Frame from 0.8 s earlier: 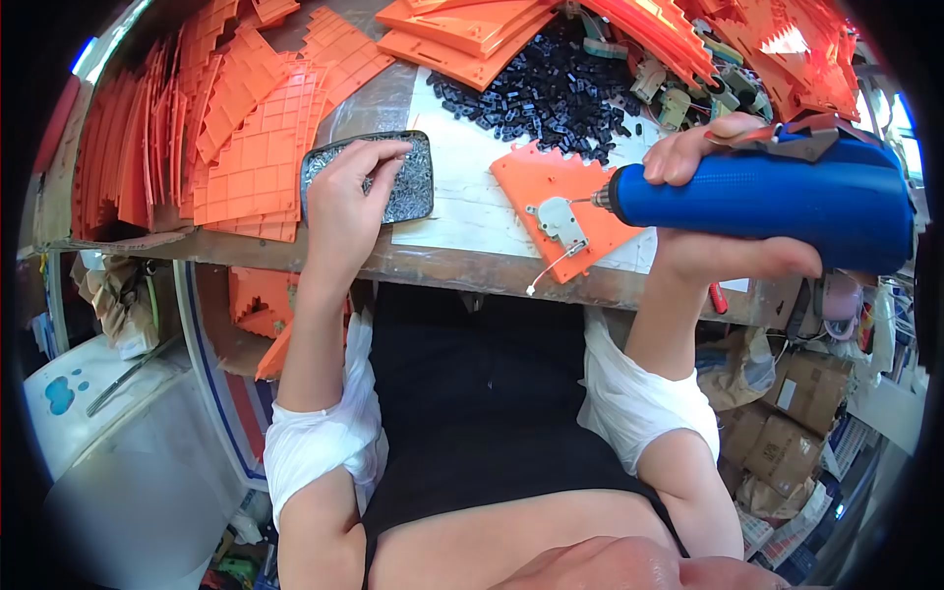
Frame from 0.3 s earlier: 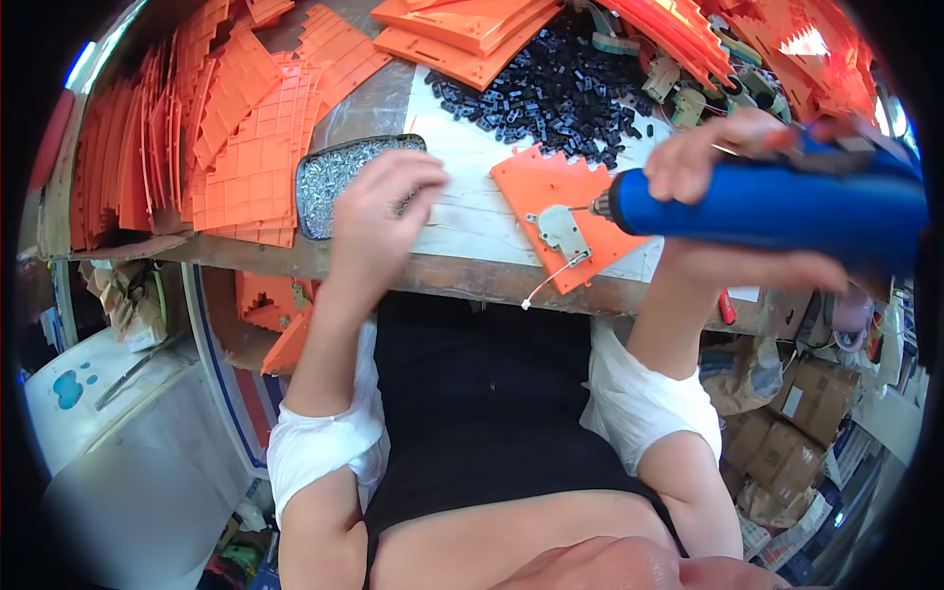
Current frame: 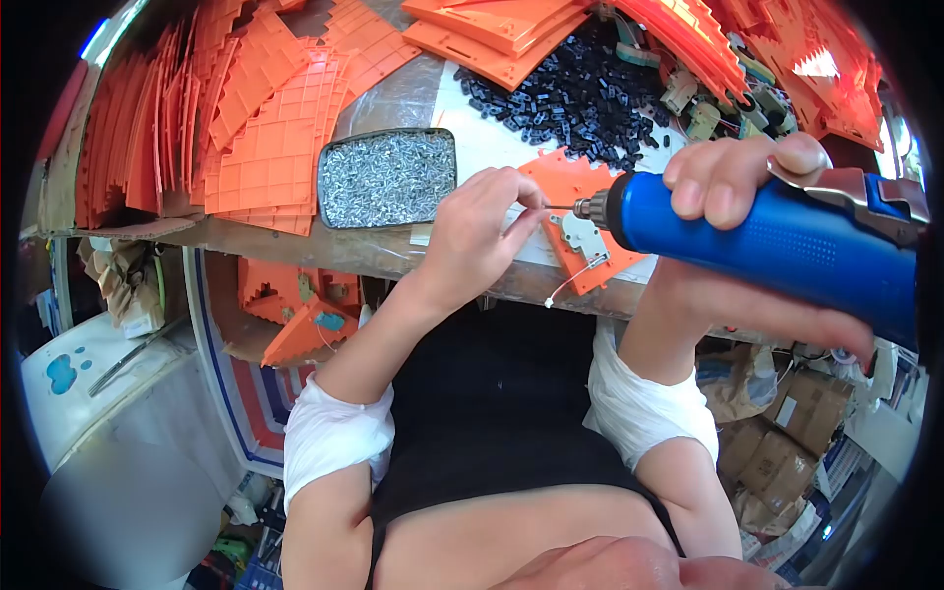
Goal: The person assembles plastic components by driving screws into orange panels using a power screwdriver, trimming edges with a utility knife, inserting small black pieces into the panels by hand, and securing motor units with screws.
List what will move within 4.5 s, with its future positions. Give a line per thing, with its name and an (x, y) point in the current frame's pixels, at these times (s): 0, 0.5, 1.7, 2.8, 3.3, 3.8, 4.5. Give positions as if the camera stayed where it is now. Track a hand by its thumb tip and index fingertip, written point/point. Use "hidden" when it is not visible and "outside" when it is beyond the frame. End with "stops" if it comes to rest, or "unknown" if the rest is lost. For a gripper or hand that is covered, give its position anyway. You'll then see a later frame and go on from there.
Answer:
blue power screwdriver: (767, 245) (771, 231) (736, 109) (712, 137) (758, 216) (751, 230) (770, 272)
left hand: (534, 215)/(530, 202) (537, 218)/(534, 209) (457, 181)/(446, 181) (416, 173)/(409, 169) (530, 210)/(520, 197) (403, 184)/(400, 167) (527, 238)/(539, 192)
right hand: (844, 388)/(799, 141) (844, 374)/(798, 146) (808, 218)/(687, 57) (787, 269)/(648, 66) (828, 346)/(773, 136) (797, 341)/(718, 155) (832, 390)/(791, 180)

